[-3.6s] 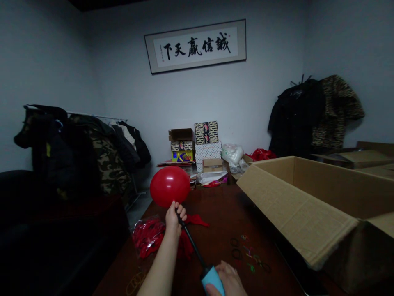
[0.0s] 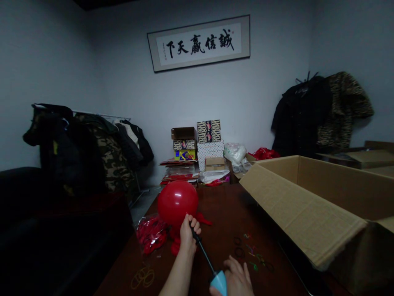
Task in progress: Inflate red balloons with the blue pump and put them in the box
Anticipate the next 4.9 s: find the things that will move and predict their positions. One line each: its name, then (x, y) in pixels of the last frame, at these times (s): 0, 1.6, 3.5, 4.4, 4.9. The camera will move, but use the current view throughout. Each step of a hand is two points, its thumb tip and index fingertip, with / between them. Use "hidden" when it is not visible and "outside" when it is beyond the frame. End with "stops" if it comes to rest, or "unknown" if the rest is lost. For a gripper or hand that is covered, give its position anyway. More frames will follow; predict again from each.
inflated red balloon: (178, 203) (181, 199) (179, 191) (201, 197) (174, 190)
blue hand pump: (218, 282) (219, 280) (221, 282) (223, 272) (225, 288)
left hand: (190, 212)/(190, 221) (191, 212)/(192, 222) (189, 208)/(190, 217) (202, 212)/(204, 223) (190, 209)/(191, 218)
right hand: (215, 281)/(219, 273) (216, 281)/(221, 273) (218, 281)/(221, 273) (219, 275)/(226, 264) unknown

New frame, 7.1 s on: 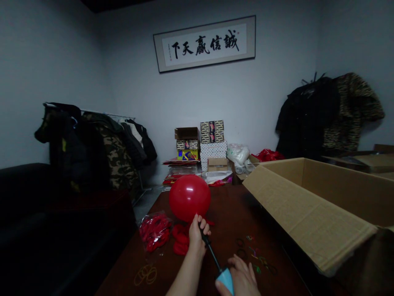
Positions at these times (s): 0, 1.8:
blue hand pump: (225, 280) (220, 268)
right hand: (219, 275)/(225, 267) (215, 267)/(220, 258)

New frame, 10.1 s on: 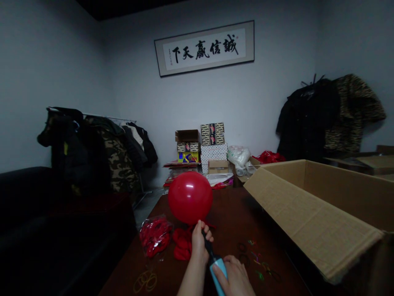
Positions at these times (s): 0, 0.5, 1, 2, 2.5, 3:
inflated red balloon: (190, 197) (184, 202) (184, 214) (191, 199) (170, 199) (196, 194)
blue hand pump: (217, 270) (223, 292) (225, 290) (227, 295) outside (220, 276)
left hand: (202, 217)/(202, 227) (192, 216)/(192, 227) (197, 219)/(198, 232) (195, 212)/(195, 223) (187, 212)/(186, 223) (200, 216)/(201, 229)

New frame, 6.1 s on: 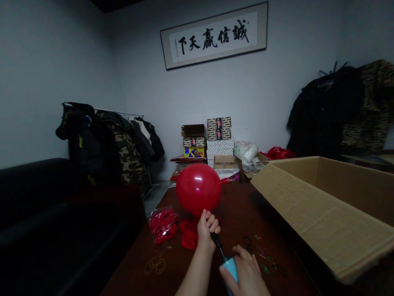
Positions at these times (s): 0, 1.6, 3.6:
inflated red balloon: (198, 190) (193, 181) (205, 192)
blue hand pump: (229, 270) (233, 285) (231, 281)
right hand: (223, 267)/(228, 260) (225, 285)/(232, 278) (226, 278)/(230, 269)

